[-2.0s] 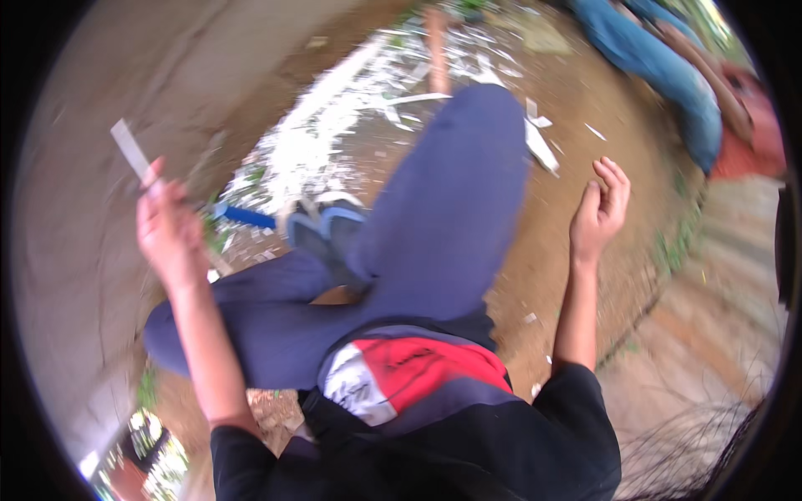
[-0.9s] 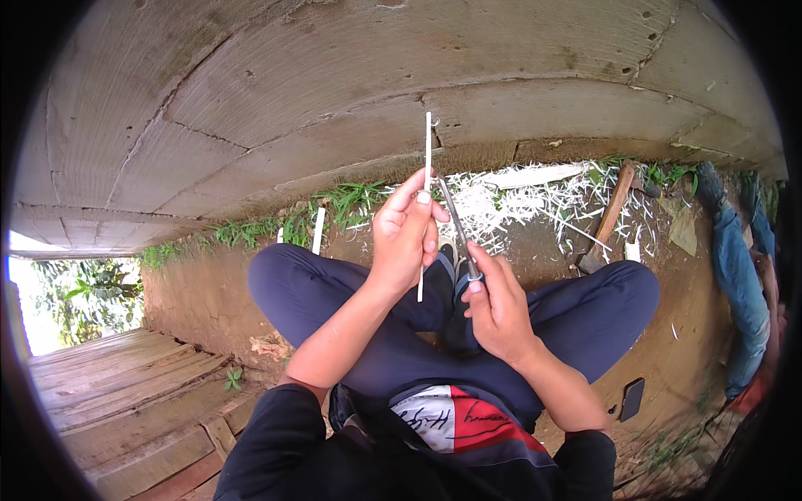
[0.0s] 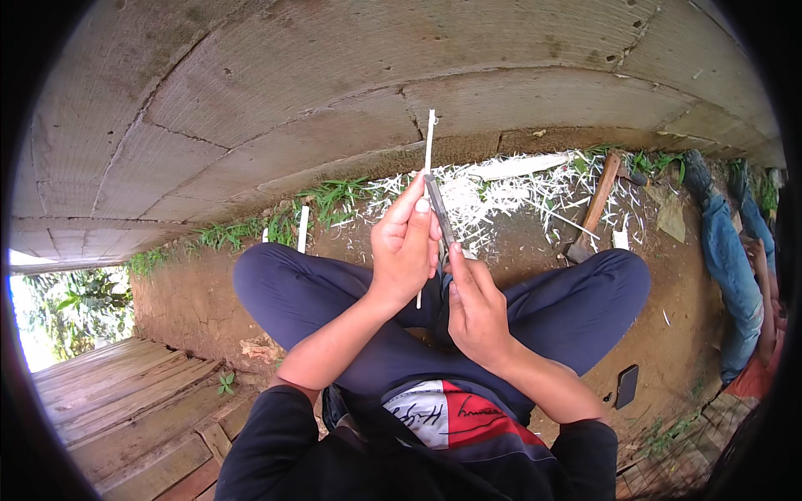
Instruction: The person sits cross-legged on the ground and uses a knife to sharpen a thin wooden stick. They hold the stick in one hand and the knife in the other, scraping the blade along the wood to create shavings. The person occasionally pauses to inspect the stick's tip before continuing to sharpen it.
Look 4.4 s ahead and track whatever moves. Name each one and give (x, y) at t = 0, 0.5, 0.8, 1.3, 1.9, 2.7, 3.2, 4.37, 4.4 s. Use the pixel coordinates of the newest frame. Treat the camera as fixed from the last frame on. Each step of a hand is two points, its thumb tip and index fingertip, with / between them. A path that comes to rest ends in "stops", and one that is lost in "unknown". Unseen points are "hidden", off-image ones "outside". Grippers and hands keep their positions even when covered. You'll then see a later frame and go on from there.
thin pale wooden stick: (425, 209) (475, 249) (428, 207) (459, 214) (477, 234) (462, 246) (452, 252) (412, 233) (411, 233)
blue-handled carving knife: (452, 250) (532, 225) (557, 189) (543, 183) (549, 188) (533, 195) (514, 201) (486, 220) (485, 220)
left hand: (423, 205)/(423, 171) (473, 258)/(480, 228) (427, 198)/(433, 170) (452, 215)/(464, 192) (473, 236)/(485, 213) (474, 235)/(486, 222) (472, 228)/(484, 222) (420, 180)/(421, 151) (418, 179)/(419, 150)
right hand: (458, 285)/(454, 245) (525, 238)/(544, 198) (531, 206)/(530, 174) (518, 184)/(512, 179) (530, 183)/(523, 183) (507, 198)/(507, 202) (496, 210)/(494, 210) (484, 232)/(479, 195) (483, 233)/(478, 195)

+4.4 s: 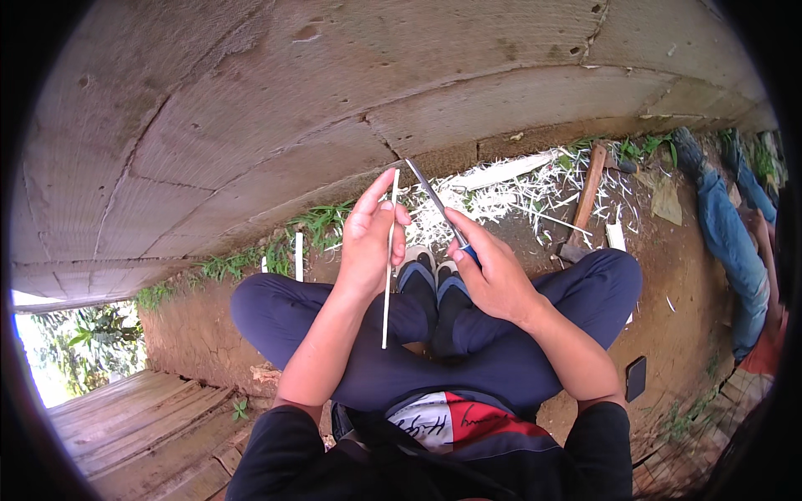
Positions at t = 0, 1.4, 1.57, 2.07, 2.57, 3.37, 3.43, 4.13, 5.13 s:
thin pale wooden stick: (390, 258) (390, 261) (383, 256) (383, 257) (385, 259) (415, 273) (412, 273) (402, 282) (426, 269)
blue-handled carving knife: (460, 238) (533, 196) (497, 212) (438, 245) (435, 248) (487, 210) (485, 210) (467, 210) (512, 196)
left hand: (391, 205)/(390, 175) (387, 210)/(388, 178) (380, 205)/(379, 173) (379, 206)/(377, 174) (382, 208)/(381, 177) (431, 244)/(440, 219) (431, 245)/(441, 220) (427, 245)/(439, 220) (437, 248)/(448, 234)
right hand: (459, 252)/(451, 214) (524, 203)/(537, 166) (493, 234)/(495, 189) (447, 276)/(434, 231) (444, 282)/(431, 237) (466, 212)/(479, 184) (464, 215)/(478, 186) (462, 215)/(480, 179) (491, 201)/(504, 175)

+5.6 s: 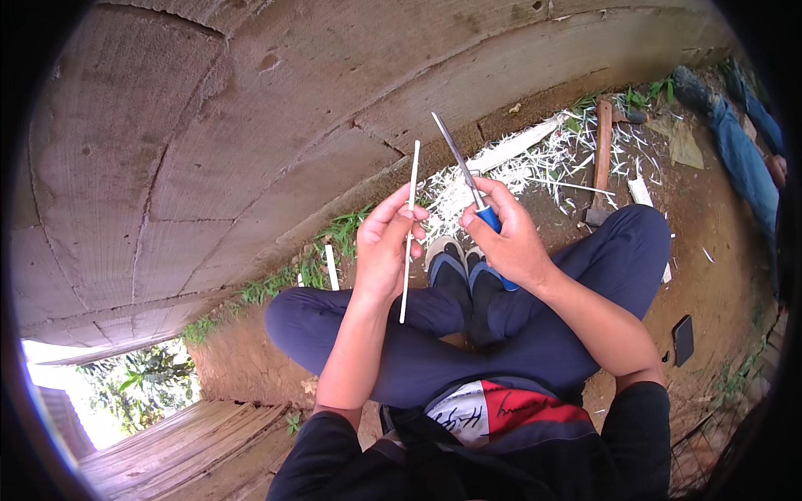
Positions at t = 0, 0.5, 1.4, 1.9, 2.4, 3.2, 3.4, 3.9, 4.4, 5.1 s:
thin pale wooden stick: (410, 232) (394, 217) (380, 203) (380, 198) (378, 197) (373, 196) (373, 195) (376, 191) (380, 193) (383, 191)
blue-handled carving knife: (480, 203) (453, 246) (443, 238) (442, 240) (438, 244) (439, 243) (440, 242) (443, 240) (445, 242) (466, 228)
left hand: (408, 210)/(413, 186) (388, 203)/(381, 191) (365, 197)/(369, 186) (371, 200)/(374, 187) (371, 203)/(379, 187) (373, 206)/(378, 186) (373, 205)/(377, 187) (375, 203)/(374, 190) (378, 204)/(377, 192) (391, 200)/(394, 179)
right hand: (468, 219)/(469, 188) (437, 273)/(442, 228) (430, 257)/(434, 217) (427, 259)/(427, 219) (423, 268)/(421, 226) (424, 268)/(421, 225) (424, 267)/(421, 225) (427, 264)/(426, 220) (428, 267)/(426, 222) (455, 246)/(455, 205)

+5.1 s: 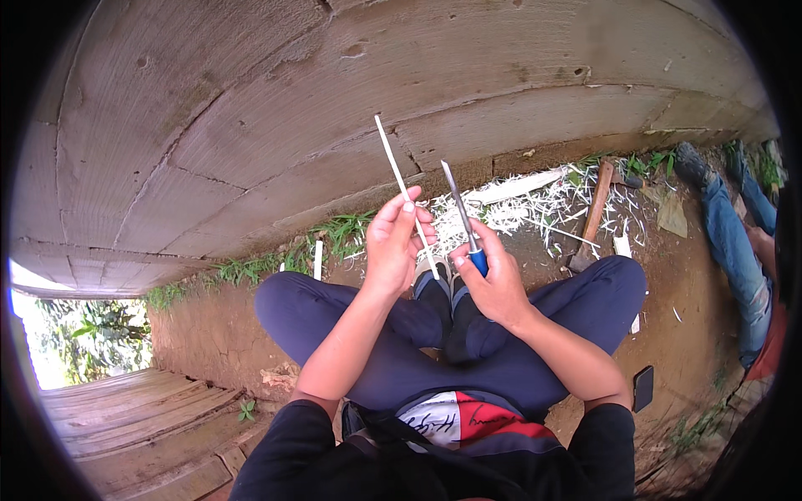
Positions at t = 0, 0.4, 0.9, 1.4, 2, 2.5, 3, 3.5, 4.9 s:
thin pale wooden stick: (407, 197) (408, 203) (411, 207) (407, 209) (412, 214) (422, 218) (450, 239) (418, 211) (438, 228)
blue-handled carving knife: (474, 245) (461, 253) (454, 254) (450, 258) (448, 258) (451, 255) (471, 235) (465, 244) (473, 238)
left hand: (414, 207)/(418, 189) (410, 206)/(404, 181) (412, 208)/(406, 183) (409, 209)/(404, 185) (412, 214)/(407, 191) (424, 220)/(417, 196) (452, 245)/(451, 219) (415, 214)/(413, 190) (437, 234)/(437, 209)
right hand: (461, 260)/(468, 224) (464, 267)/(455, 228) (461, 274)/(448, 233) (456, 280)/(444, 239) (453, 283)/(441, 243) (452, 281)/(447, 239) (472, 254)/(477, 212) (471, 268)/(463, 227) (473, 261)/(470, 217)

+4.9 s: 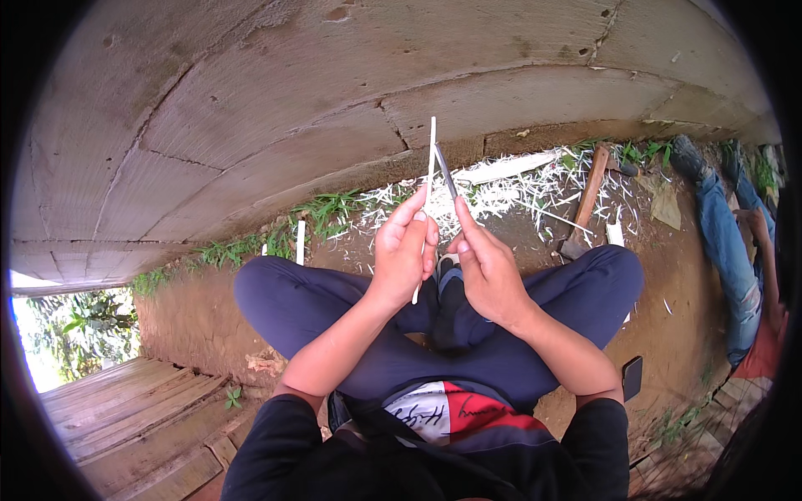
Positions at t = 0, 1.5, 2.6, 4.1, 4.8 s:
thin pale wooden stick: (426, 210) (402, 192) (418, 206) (452, 233) (408, 205)
blue-handled carving knife: (464, 222) (445, 234) (443, 236) (487, 202) (445, 234)
left hand: (424, 217)/(425, 189) (402, 197)/(398, 169) (417, 214)/(416, 186) (444, 241)/(447, 212) (410, 213)/(408, 185)
right hand: (463, 247)/(461, 199) (454, 264)/(442, 220) (442, 271)/(441, 224) (477, 226)/(482, 179) (449, 264)/(440, 219)

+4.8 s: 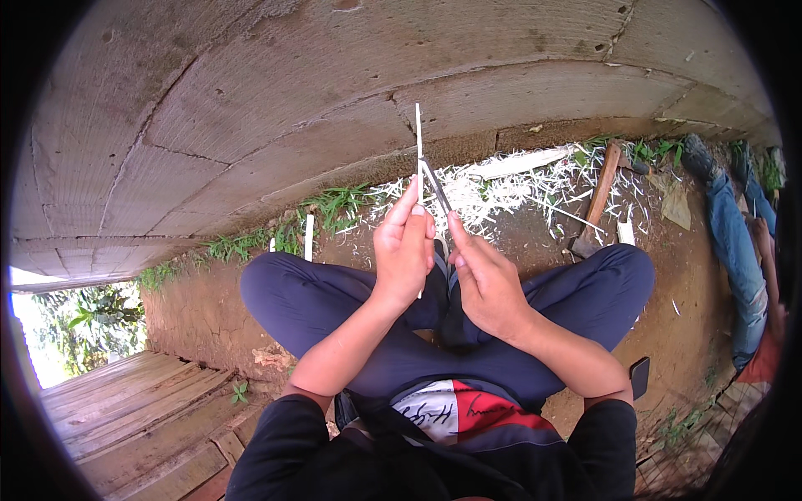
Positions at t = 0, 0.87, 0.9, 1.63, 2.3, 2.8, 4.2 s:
thin pale wooden stick: (420, 200) (411, 198) (411, 199) (459, 227) (436, 212) (456, 214) (411, 188)
blue-handled carving knife: (457, 230) (457, 231) (456, 230) (499, 198) (483, 213) (507, 198) (462, 249)
left hand: (422, 209)/(420, 180) (411, 203)/(406, 173) (412, 203)/(407, 174) (456, 246)/(455, 208) (436, 226)/(433, 192) (448, 237)/(448, 202) (421, 209)/(407, 180)
right hand: (461, 261)/(452, 216) (463, 259)/(451, 215) (463, 258)/(451, 215) (496, 225)/(494, 176) (485, 243)/(483, 192) (504, 224)/(508, 176) (440, 288)/(462, 222)

